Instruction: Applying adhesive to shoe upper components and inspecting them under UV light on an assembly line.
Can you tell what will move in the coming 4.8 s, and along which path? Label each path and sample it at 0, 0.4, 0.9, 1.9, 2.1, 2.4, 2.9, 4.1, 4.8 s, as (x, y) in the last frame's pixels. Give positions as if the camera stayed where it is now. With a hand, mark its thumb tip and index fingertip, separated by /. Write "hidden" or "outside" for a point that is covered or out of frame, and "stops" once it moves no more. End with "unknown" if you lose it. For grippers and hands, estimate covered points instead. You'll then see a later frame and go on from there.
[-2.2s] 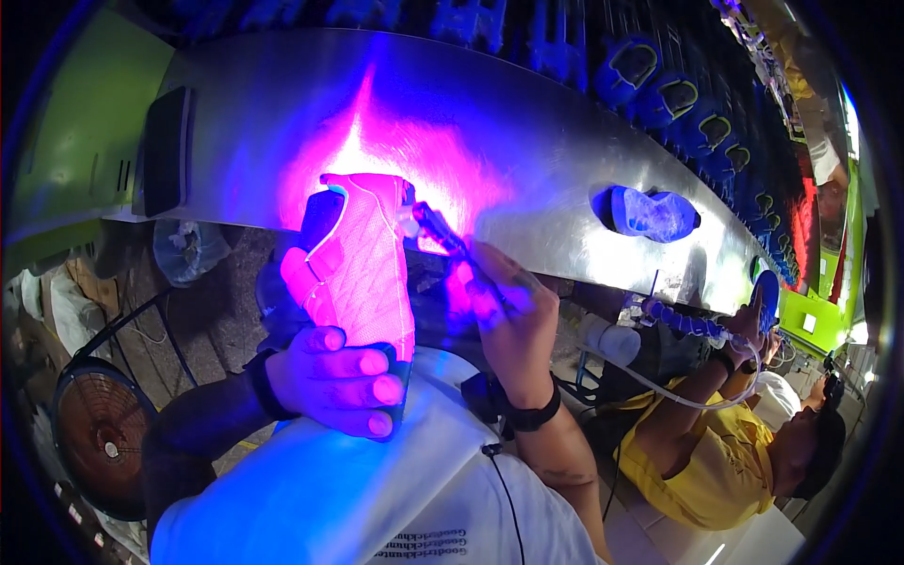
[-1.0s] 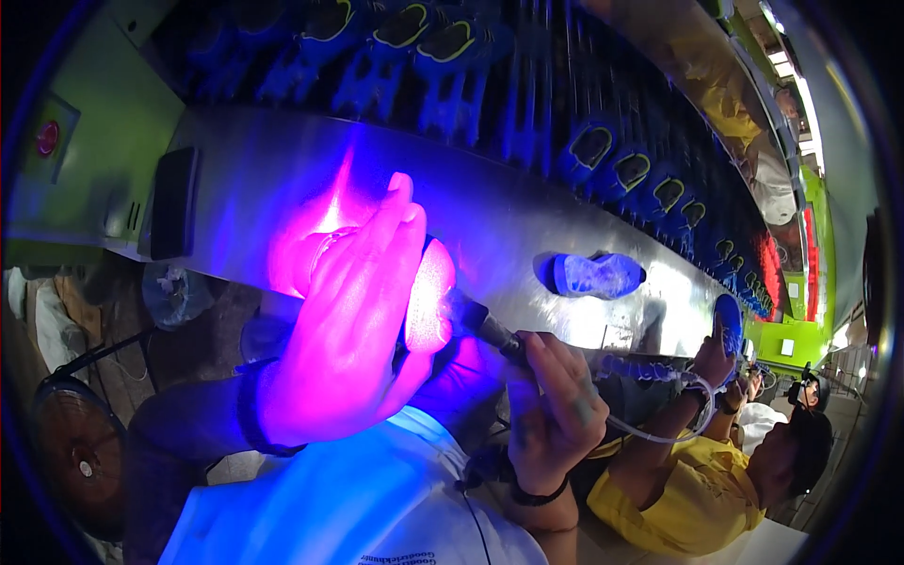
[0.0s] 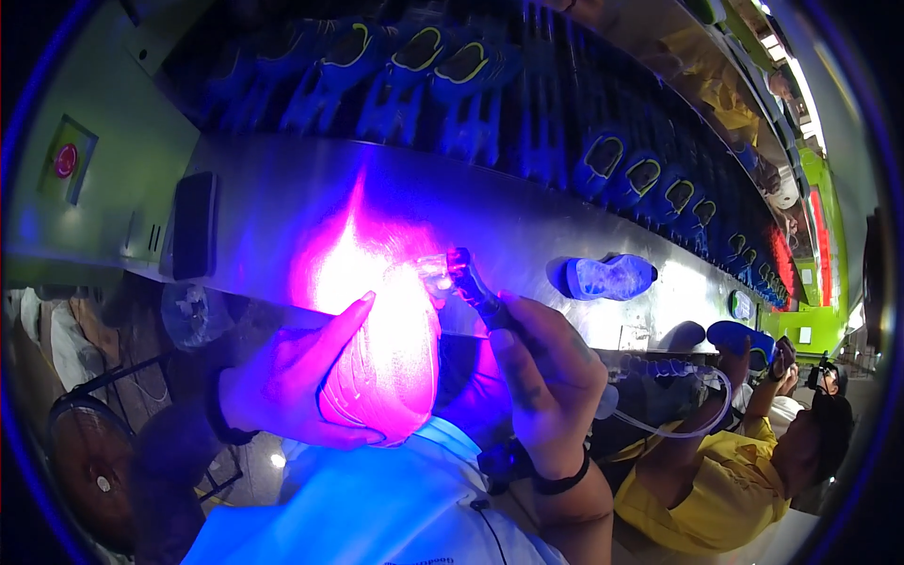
adhesive brush with hose: (476, 290) (465, 326) (467, 375) (462, 350) (468, 339) (469, 326) (483, 341) (578, 275) (579, 278)
blue shoe upper on last: (384, 353) (371, 340) (380, 333) (355, 304) (355, 304) (366, 313) (372, 338) (597, 154) (608, 152)
left hand: (367, 450)/(368, 309) (357, 443)/(348, 288) (381, 407)/(354, 273) (323, 281)/(314, 240) (315, 279)/(318, 248) (314, 316)/(321, 273) (370, 422)/(353, 329) (615, 165)/(606, 122) (588, 137)/(574, 106)
right hand: (497, 340)/(506, 297) (483, 367)/(488, 326) (478, 401)/(487, 371) (494, 386)/(496, 353) (498, 376)/(503, 343) (520, 356)/(522, 327) (532, 363)/(538, 338) (578, 305)/(585, 291) (576, 308)/(586, 292)

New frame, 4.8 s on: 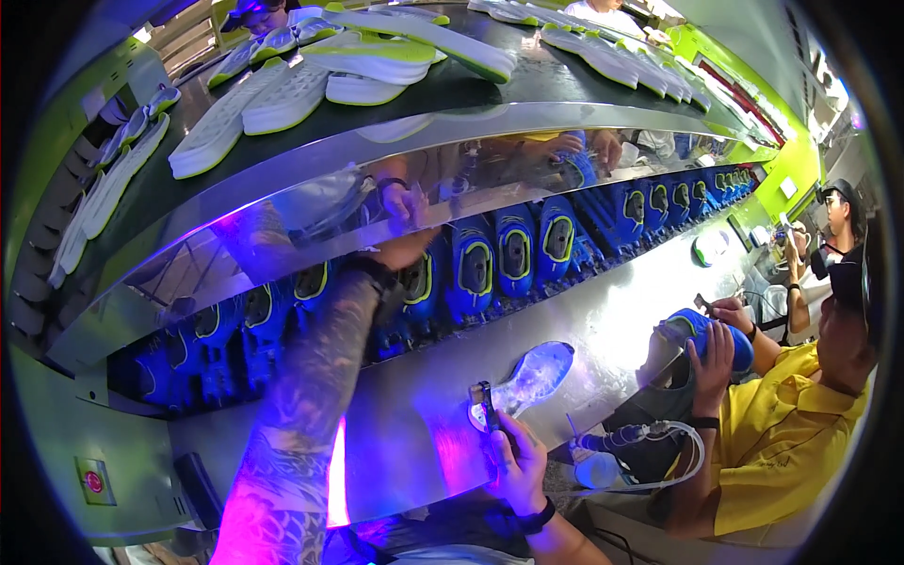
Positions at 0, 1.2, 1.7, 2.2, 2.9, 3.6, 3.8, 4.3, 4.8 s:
adhesive brush with hose: (486, 407) (356, 482) (374, 514) (377, 521) (387, 560) (356, 510) (364, 491) (337, 516) (373, 536)
blue shoe upper on last: hidden (341, 543) (343, 544) (335, 544) (318, 549) (290, 514) (306, 490) (338, 548) (321, 536)
left hand: (432, 258)/(408, 235) outside outside outside (357, 559)/(300, 548) (324, 536)/(238, 476) (313, 514)/(242, 451) outside/(303, 533) outside/(291, 514)
right hand: (496, 435)/(500, 413) (378, 494)/(369, 474) (392, 532)/(384, 512) (392, 536)/(384, 516) outside/(400, 557) (391, 530)/(368, 507) (378, 506)/(371, 487) (370, 542)/(354, 518) (396, 555)/(381, 536)

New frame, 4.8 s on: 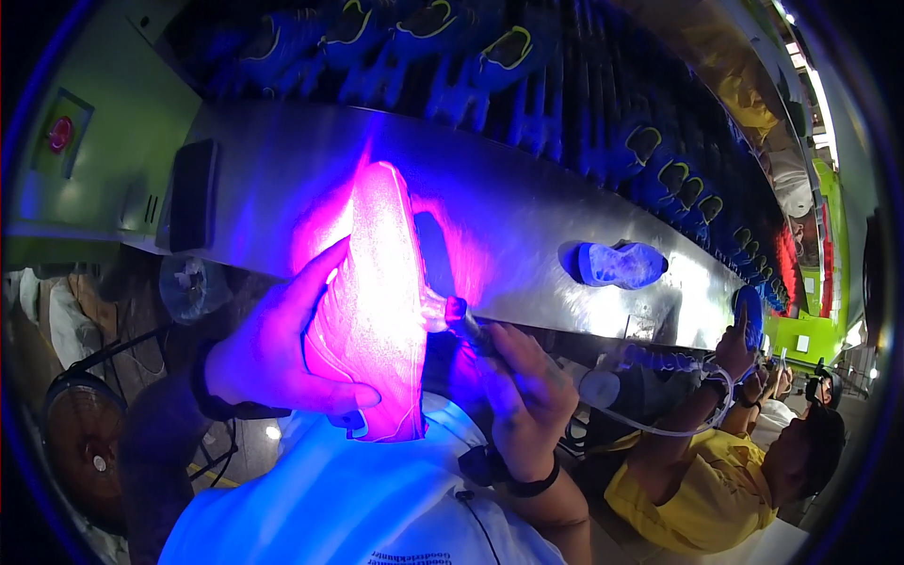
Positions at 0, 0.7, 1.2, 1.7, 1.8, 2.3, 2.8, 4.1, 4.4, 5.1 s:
adhesive brush with hose: (469, 328) (461, 346) (476, 336) (484, 318) (486, 318) (496, 347) (505, 268) (592, 263) (562, 264) (432, 263)
blue shoe upper on last: (373, 304) (364, 305) (352, 283) (371, 311) (373, 313) (384, 346) (445, 262) (646, 161) stops
blue shoe upper on last: (425, 21) (425, 21) (425, 21) (425, 21) (425, 21) (425, 21) (425, 21) (515, 58) (397, 195) (348, 314)
left hand: (362, 413)/(351, 254) (362, 346)/(339, 223) (338, 257)/(332, 208) (317, 266)/(354, 263) (319, 270)/(357, 265) (327, 333)/(379, 329) (405, 246)/(433, 226) (529, 81)/(537, 38) (421, 233)/(398, 128) (375, 433)/(387, 429)
right hand: (479, 366)/(488, 331) (477, 375)/(481, 341) (504, 373)/(506, 339) (530, 340)/(534, 313) (532, 341)/(535, 314) (538, 374)/(537, 338) (519, 303)/(524, 277) (591, 292)/(597, 277) (561, 292)/(572, 270) (452, 292)/(456, 264)

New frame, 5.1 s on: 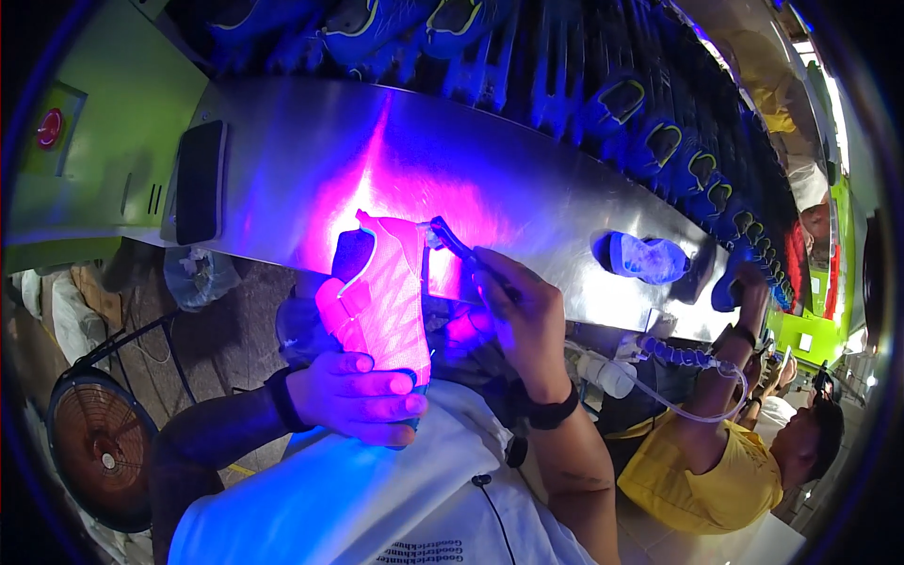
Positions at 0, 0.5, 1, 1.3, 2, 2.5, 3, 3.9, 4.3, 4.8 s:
adhesive brush with hose: (460, 250) (454, 316) (457, 327) (488, 346) (556, 298) (488, 256) (523, 292) (505, 290) (490, 335) (523, 327)
blue shoe upper on last: (381, 311) (378, 311) (379, 309) (394, 309) (477, 249) (384, 203) (405, 325) (405, 323) (392, 281) (398, 280)
left hand: (401, 427)/(418, 426) (400, 422)/(422, 428) (396, 412)/(424, 391) (415, 374)/(412, 333) (483, 306)/(490, 149) (384, 266)/(388, 135) (383, 433)/(392, 266) (403, 401)/(379, 235) (390, 309)/(353, 186) (359, 236)/(358, 199)
right hand: (481, 280)/(485, 251) (470, 341)/(471, 310) (477, 355)/(479, 322) (507, 385)/(512, 351) (582, 348)/(600, 301) (490, 285)/(504, 255) (540, 343)/(554, 296) (519, 340)/(528, 300) (506, 376)/(513, 335) (548, 367)/(562, 333)

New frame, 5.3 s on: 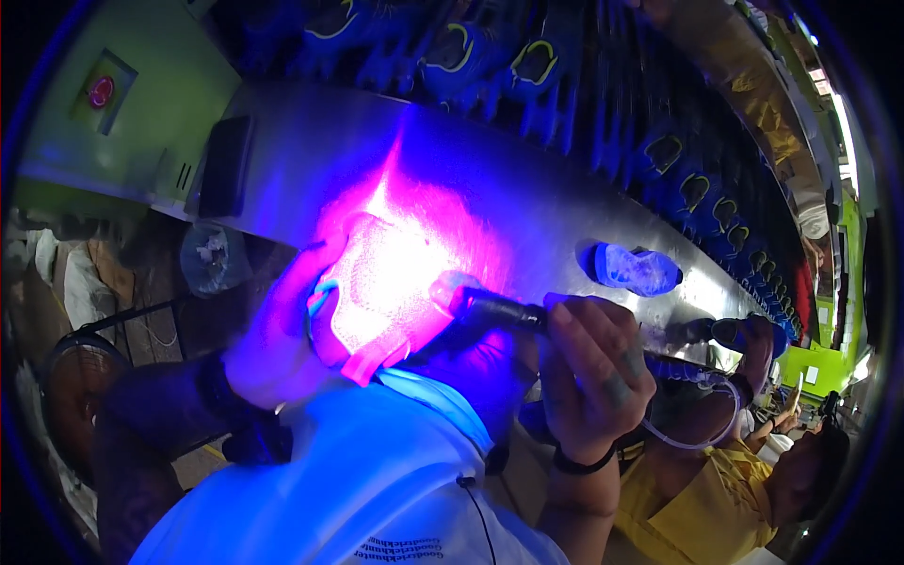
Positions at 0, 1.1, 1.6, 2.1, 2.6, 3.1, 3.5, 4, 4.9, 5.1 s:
adhesive brush with hose: (497, 308) (594, 255) (587, 261) (587, 267) (576, 259) (442, 236) (445, 252) (435, 308) (461, 340) (474, 331)
blue shoe upper on last: (384, 290) (605, 127) (583, 72) (576, 88) (588, 95) stops
blue shoe upper on last: (449, 49) (449, 49) (449, 49) (414, 68) (367, 97) (365, 302) (366, 306) (364, 301) (378, 288) (395, 281)
left hand: (366, 273)/(372, 239) (573, 146)/(570, 85) (586, 89)/(585, 59) (585, 89)/(584, 62) (345, 44)/(357, 33) (361, 400)/(371, 391) (352, 404)/(375, 419) (361, 405)/(377, 414) (406, 341)/(389, 294) (428, 327)/(415, 221)
right hand: (546, 334)/(553, 302) (583, 283)/(590, 265) (585, 289)/(590, 273) (587, 290)/(592, 276) (571, 282)/(578, 264) (457, 268)/(465, 245) (460, 278)/(466, 254) (444, 335)/(447, 306) (471, 382)/(483, 342) (491, 378)/(502, 337)

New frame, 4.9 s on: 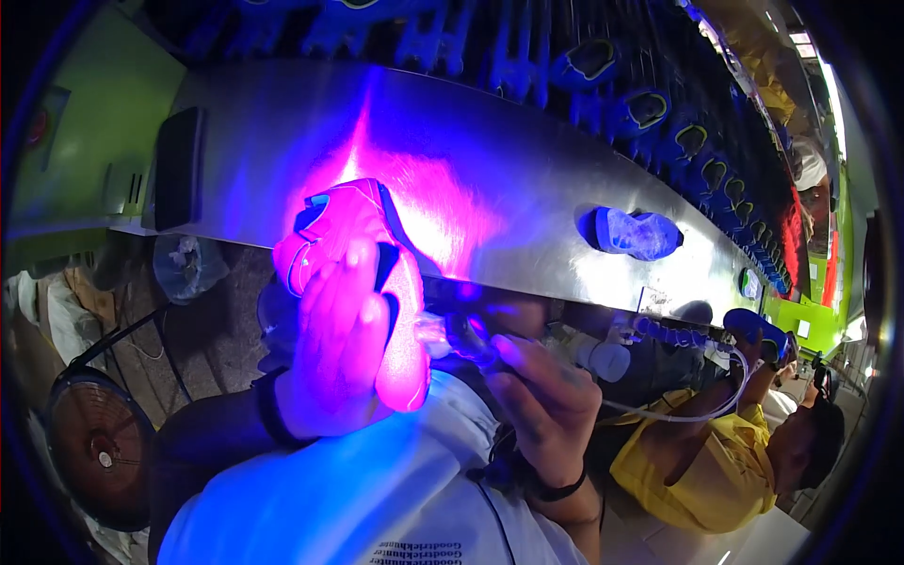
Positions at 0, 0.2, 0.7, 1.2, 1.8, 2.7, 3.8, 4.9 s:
adhesive brush with hose: (469, 339) (486, 331) (479, 233) (463, 224) (467, 288) (458, 315) (515, 277) (472, 231)
blue shoe upper on last: (364, 282) (381, 271) (372, 168) (360, 260) (353, 276) (346, 268) (367, 256) (372, 278)
left hand: (406, 345)/(383, 302) (430, 329)/(407, 212) (427, 256)/(371, 68) (349, 361)/(344, 206) (340, 389)/(333, 217) (342, 307)/(323, 175) (326, 307)/(305, 205) (391, 251)/(413, 254)
right hand: (486, 384)/(494, 339) (509, 381)/(520, 337) (506, 292)/(519, 233) (484, 280)/(499, 225) (486, 335)/(493, 287) (480, 355)/(483, 314) (564, 314)/(574, 274) (488, 266)/(488, 231)

